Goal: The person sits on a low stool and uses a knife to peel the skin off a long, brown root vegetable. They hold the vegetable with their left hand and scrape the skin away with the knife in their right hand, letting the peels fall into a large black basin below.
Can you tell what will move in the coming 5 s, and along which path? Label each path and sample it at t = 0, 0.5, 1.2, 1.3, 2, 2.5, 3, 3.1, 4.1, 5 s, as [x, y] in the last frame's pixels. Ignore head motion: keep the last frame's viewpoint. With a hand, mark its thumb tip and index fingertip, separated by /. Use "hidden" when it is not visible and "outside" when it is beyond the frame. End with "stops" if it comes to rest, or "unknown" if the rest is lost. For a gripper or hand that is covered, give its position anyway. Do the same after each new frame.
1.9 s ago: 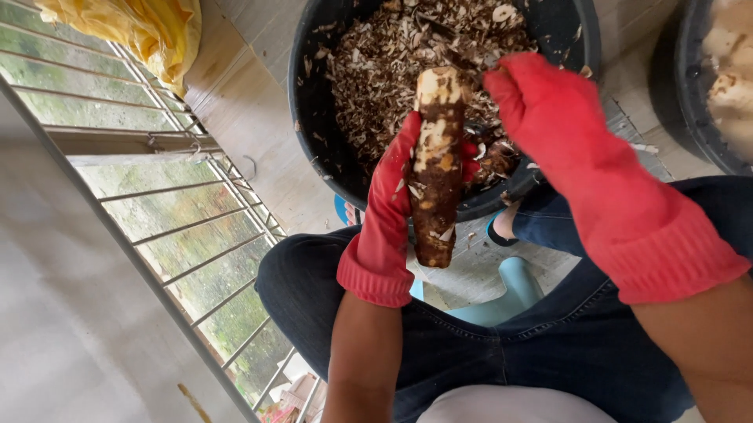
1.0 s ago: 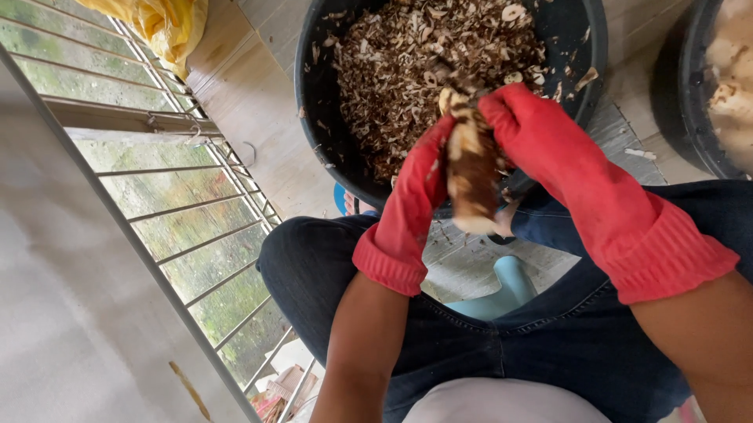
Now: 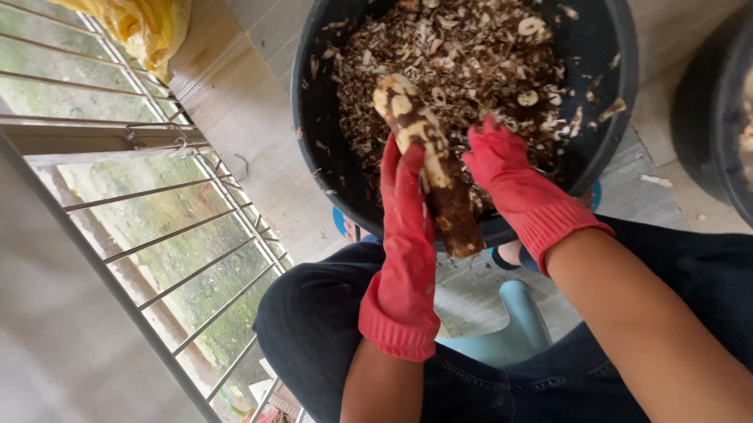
long brown root vegetable: [429, 165] [438, 169] [473, 169] [476, 170] [466, 159] [481, 191] [438, 173] [449, 173] [470, 185] [429, 164]
dark-handled peeling knife: [478, 129] [470, 79] [531, 67] [519, 80] [495, 97] [487, 149] [464, 166] [469, 130] [503, 115] [466, 180]
left hand: [420, 134]/[397, 121] [427, 142]/[407, 119] [471, 157]/[450, 97] [475, 164]/[451, 104] [449, 151]/[437, 92] [450, 168]/[471, 106] [407, 132]/[444, 94] [421, 136]/[436, 90] [457, 150]/[447, 95] [401, 129]/[404, 85]
right hand: [463, 155]/[472, 134] [482, 101]/[484, 86] [544, 119]/[535, 49] [534, 132]/[549, 50] [507, 146]/[521, 62] [492, 192]/[504, 108] [484, 197]/[481, 122] [488, 177]/[487, 101] [504, 163]/[517, 83] [479, 212]/[485, 135]

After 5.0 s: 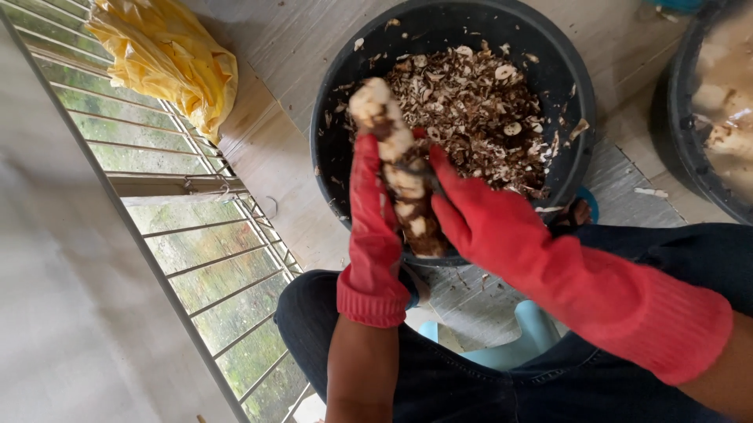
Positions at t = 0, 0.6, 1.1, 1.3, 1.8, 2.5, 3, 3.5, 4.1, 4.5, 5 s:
long brown root vegetable: [399, 168] [429, 179] [408, 166] [428, 173] [403, 169] [429, 176] [410, 172] [411, 170] [403, 167] [437, 188] [429, 182]
dark-handled peeling knife: [424, 174] [434, 118] [416, 177] [434, 119] [421, 181] [430, 132] [419, 178] [422, 159] [423, 178] [437, 121] [430, 135]
left hand: [371, 140]/[377, 114] [402, 145]/[404, 121] [384, 150]/[382, 118] [397, 144]/[396, 117] [390, 130]/[388, 104] [422, 127]/[408, 108] [402, 132]/[390, 110] [397, 128]/[390, 107] [382, 132]/[376, 111] [418, 131]/[430, 124] [415, 137]/[417, 121]
right hand: [435, 197]/[434, 141] [437, 156]/[445, 102] [429, 195]/[428, 140] [435, 159]/[446, 100] [436, 195]/[429, 147] [441, 159]/[445, 106] [434, 192]/[430, 139] [434, 181]/[431, 131] [434, 204]/[429, 154] [446, 150]/[448, 98] [437, 173]/[436, 117]

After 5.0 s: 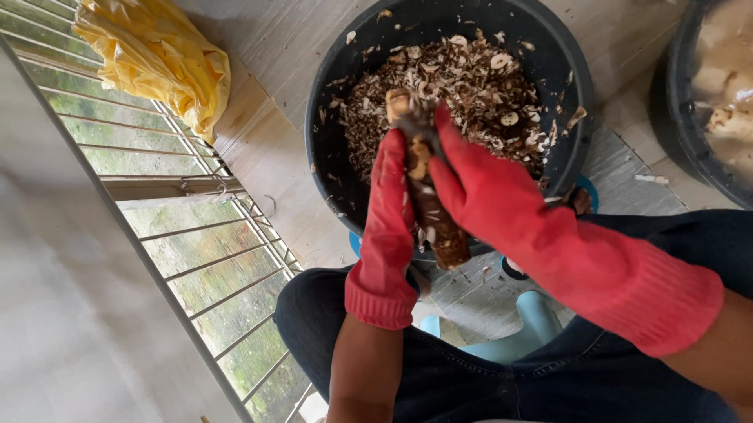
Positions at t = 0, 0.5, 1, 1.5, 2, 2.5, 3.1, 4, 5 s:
long brown root vegetable: [425, 179] [401, 174] [426, 177] [419, 172] [406, 157] [425, 165] [438, 168] [429, 159] [434, 165]
dark-handled peeling knife: [425, 130] [412, 181] [428, 126] [421, 141] [432, 153] [438, 136] [462, 92] [437, 134] [443, 111]
left hand: [408, 133]/[411, 116] [392, 128]/[406, 111] [400, 135]/[417, 115] [380, 117]/[379, 103] [388, 139]/[401, 125] [408, 143]/[433, 137] [420, 144]/[437, 132] [407, 142]/[422, 120] [410, 144]/[420, 120]
right hand: [433, 169]/[430, 112] [426, 196]/[421, 147] [431, 157]/[435, 103] [431, 174]/[428, 121] [446, 184]/[443, 141] [449, 160]/[448, 131] [463, 126]/[468, 93] [441, 167]/[448, 109] [448, 139]/[456, 90]

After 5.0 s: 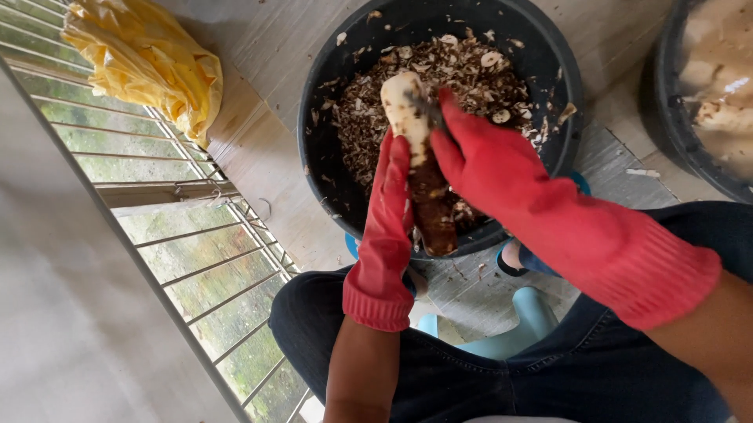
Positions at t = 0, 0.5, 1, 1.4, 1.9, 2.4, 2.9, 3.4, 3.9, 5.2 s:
long brown root vegetable: [422, 166] [429, 165] [402, 158] [389, 150] [367, 132] [339, 98] [348, 90] [374, 101] [379, 112] [366, 125]
dark-handled peeling knife: [429, 112] [436, 96] [412, 169] [407, 165] [398, 142] [382, 114] [368, 84] [393, 95] [393, 103] [390, 128]
left hand: [396, 146]/[408, 121] [404, 142]/[403, 122] [389, 142]/[377, 117] [375, 130]/[364, 110] [331, 143]/[330, 108] [293, 82]/[309, 56] [300, 61]/[348, 52] [346, 67]/[367, 53] [331, 83]/[373, 83] [335, 90]/[356, 80]
right hand: [435, 140]/[443, 91] [433, 138]/[445, 85] [422, 187]/[418, 132] [421, 190]/[419, 141] [410, 170]/[402, 104] [393, 141]/[388, 79] [383, 116]/[384, 52] [402, 127]/[405, 62] [402, 133]/[404, 75] [407, 153]/[400, 103]

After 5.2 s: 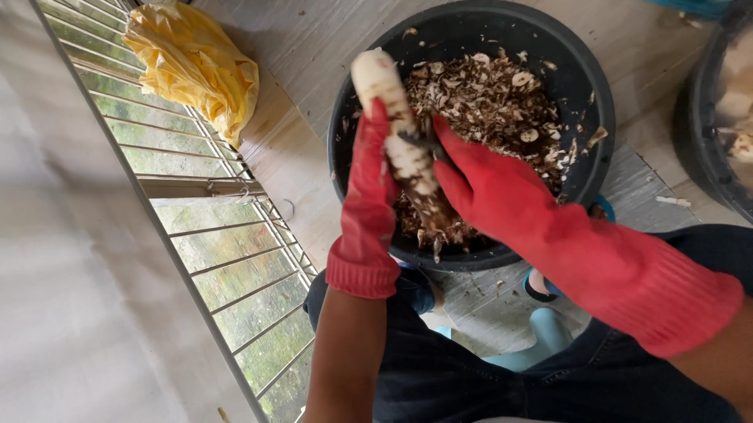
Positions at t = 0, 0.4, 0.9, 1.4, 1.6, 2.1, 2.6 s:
long brown root vegetable: [401, 139] [367, 137] [369, 141] [347, 135] [355, 140] [402, 127] [374, 122]
dark-handled peeling knife: [426, 143] [425, 177] [429, 202] [429, 204] [445, 165] [454, 127] [429, 172]
left hand: [376, 105]/[393, 96] [339, 100]/[359, 95] [342, 104]/[364, 97] [309, 106]/[341, 86] [308, 108]/[343, 76] [398, 121]/[375, 101] [367, 105]/[343, 98]
right hand: [440, 167]/[436, 120] [443, 191]/[432, 152] [448, 212]/[433, 173] [448, 214]/[435, 179] [454, 175]/[437, 174] [456, 154]/[450, 135] [443, 187]/[431, 146]

